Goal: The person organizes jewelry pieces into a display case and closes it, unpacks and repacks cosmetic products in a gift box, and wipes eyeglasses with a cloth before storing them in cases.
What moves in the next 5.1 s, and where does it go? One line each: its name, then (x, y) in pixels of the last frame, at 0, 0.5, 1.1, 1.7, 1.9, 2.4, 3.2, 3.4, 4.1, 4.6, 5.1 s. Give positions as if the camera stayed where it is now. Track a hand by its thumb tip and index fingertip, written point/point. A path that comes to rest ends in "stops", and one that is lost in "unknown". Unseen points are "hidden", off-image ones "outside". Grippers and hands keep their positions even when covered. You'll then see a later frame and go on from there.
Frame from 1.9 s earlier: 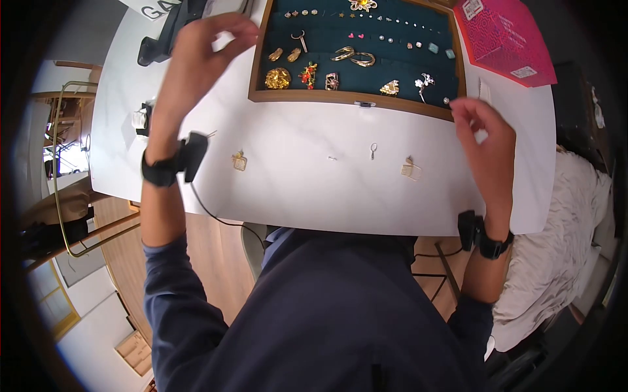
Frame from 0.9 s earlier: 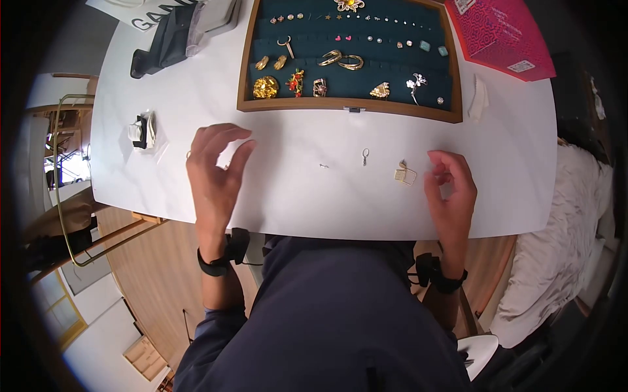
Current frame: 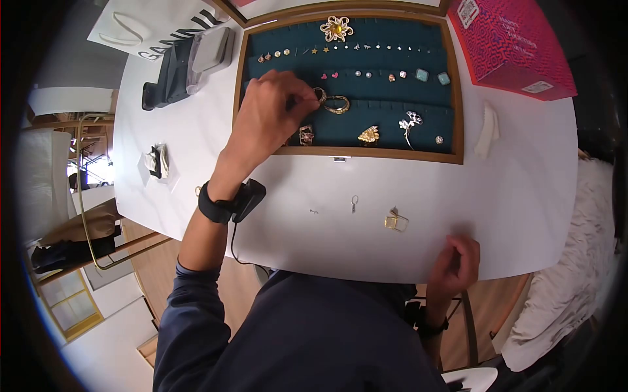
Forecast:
gold hoop earring: (319, 96) (315, 100) (314, 108) (318, 108) (317, 108) (314, 104) (314, 109) (315, 109) (312, 111) (315, 99) (314, 101)
left hand: (309, 103)/(308, 98) (306, 96)/(305, 90) (299, 109)/(301, 100) (328, 118)/(335, 98) (328, 116)/(329, 105) (319, 124)/(323, 98) (297, 112)/(305, 100) (302, 107)/(312, 90) (293, 108)/(298, 96) (302, 103)/(317, 90) (290, 98)/(319, 88)

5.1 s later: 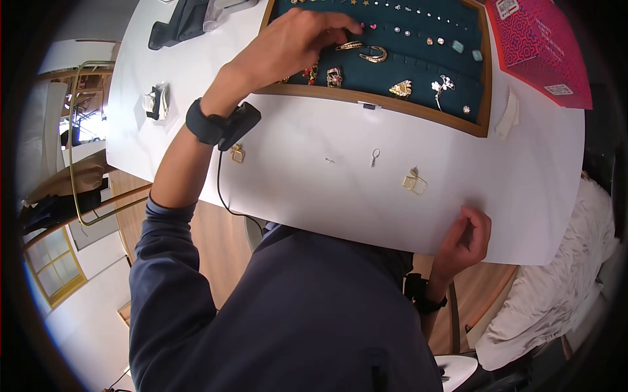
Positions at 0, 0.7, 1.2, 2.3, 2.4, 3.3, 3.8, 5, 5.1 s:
gold hoop earring: (349, 46) (352, 51) (350, 52) hidden hidden (347, 50) (347, 50) (339, 45) (333, 46)
left hand: (323, 39)/(357, 34) (344, 51)/(367, 46) (335, 48)/(363, 43) (374, 67)/(379, 47) (372, 65)/(379, 48) (321, 31)/(339, 8) (240, 32)/(242, 25) (307, 22)/(314, 21) (310, 23)/(318, 19)

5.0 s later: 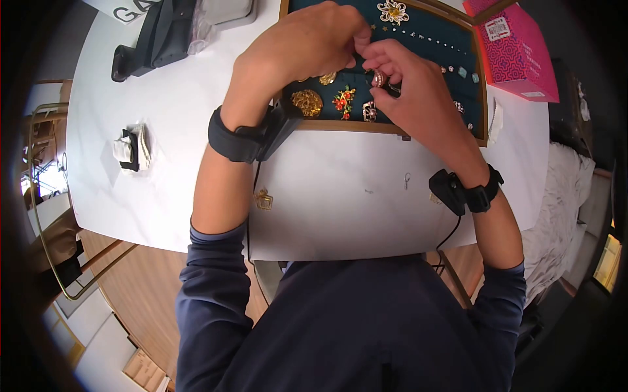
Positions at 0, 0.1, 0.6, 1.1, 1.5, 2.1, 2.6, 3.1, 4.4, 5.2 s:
left hand: (351, 52)/(355, 51) (351, 53)/(357, 49) (348, 50)/(356, 42) (346, 48)/(352, 41) (345, 61)/(350, 60) (344, 60)/(356, 56) (351, 57)/(358, 52) (349, 55)/(357, 52) (364, 71)/(377, 69) (372, 86)/(376, 78)
right hand: (378, 86)/(370, 59) (376, 87)/(372, 63) (378, 90)/(373, 62) (390, 88)/(377, 59) (387, 87)/(381, 62) (390, 80)/(382, 64) (392, 71)/(379, 56) (406, 75)/(388, 56) (414, 91)/(406, 78) (414, 93)/(408, 79)

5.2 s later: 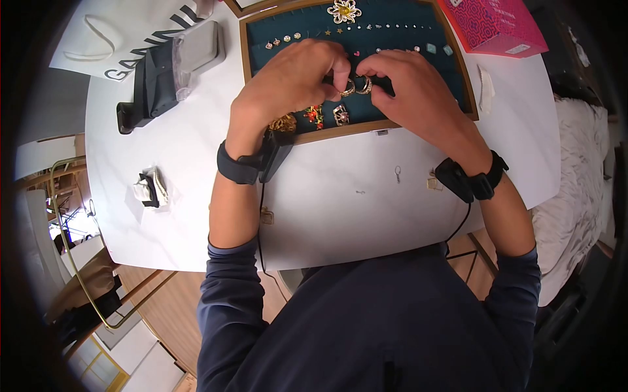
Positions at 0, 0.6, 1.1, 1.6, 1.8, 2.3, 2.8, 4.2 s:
wood-framed glass lid of jewelry case: (255, 5) (255, 5) (255, 5) (255, 5) outside (350, 59) (352, 88) outside
left hand: (336, 91)/(336, 82) (341, 81)/(332, 70) (309, 47)/(302, 40) outside unknown
right hand: (377, 85)/(368, 73) (382, 85)/(370, 69) (433, 49)/(422, 29) unknown

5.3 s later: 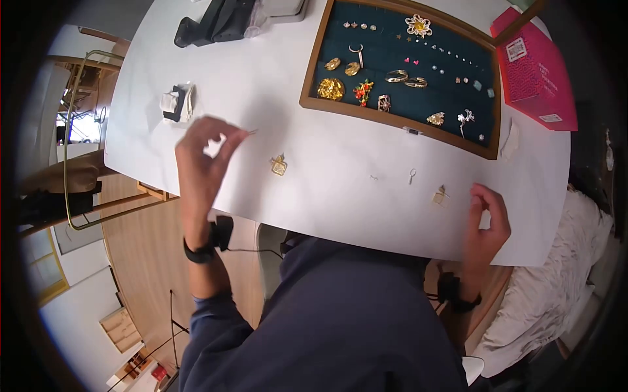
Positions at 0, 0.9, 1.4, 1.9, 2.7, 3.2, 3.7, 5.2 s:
gold square drop earring: (279, 166) (279, 166) (282, 167) (382, 195) (424, 187) (439, 166) (436, 169) (426, 171)
left hand: (243, 134)/(236, 131) (271, 186)/(253, 180) (281, 170)/(269, 160) (376, 184)/(378, 170) (418, 183)/(426, 179) (431, 165)/(437, 152) (427, 163)/(441, 153) (435, 169)/(441, 165)
right hand: (477, 200)/(476, 188) (385, 187)/(385, 177) (414, 216)/(410, 213) (406, 199)/(403, 186) (438, 184)/(437, 180) (454, 179)/(458, 165) (445, 179)/(439, 154) (449, 178)/(443, 157)

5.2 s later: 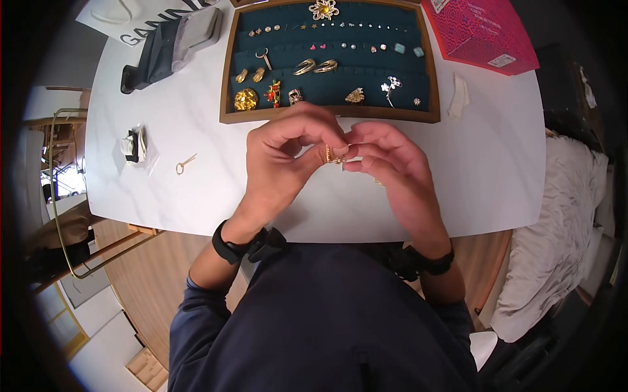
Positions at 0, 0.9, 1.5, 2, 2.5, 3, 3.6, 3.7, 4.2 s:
gold square drop earring: (335, 156) (326, 158) (351, 160) (343, 164) (344, 162) (350, 157) (356, 145) (356, 139) (364, 56)
left hand: (341, 151)/(343, 145) (328, 149)/(322, 138) (343, 178)/(340, 168) (347, 176)/(343, 172) (340, 178)/(335, 171) (350, 173)/(344, 156) (353, 156)/(354, 133) (353, 147)/(355, 127) (308, 33)/(315, 32)
right hand: (363, 156)/(353, 135) (338, 175)/(337, 154) (367, 150)/(360, 136) (352, 164)/(350, 151) (356, 162)/(358, 156) (365, 153)/(355, 146) (370, 131)/(359, 126) (371, 119)/(359, 114) (369, 39)/(363, 45)

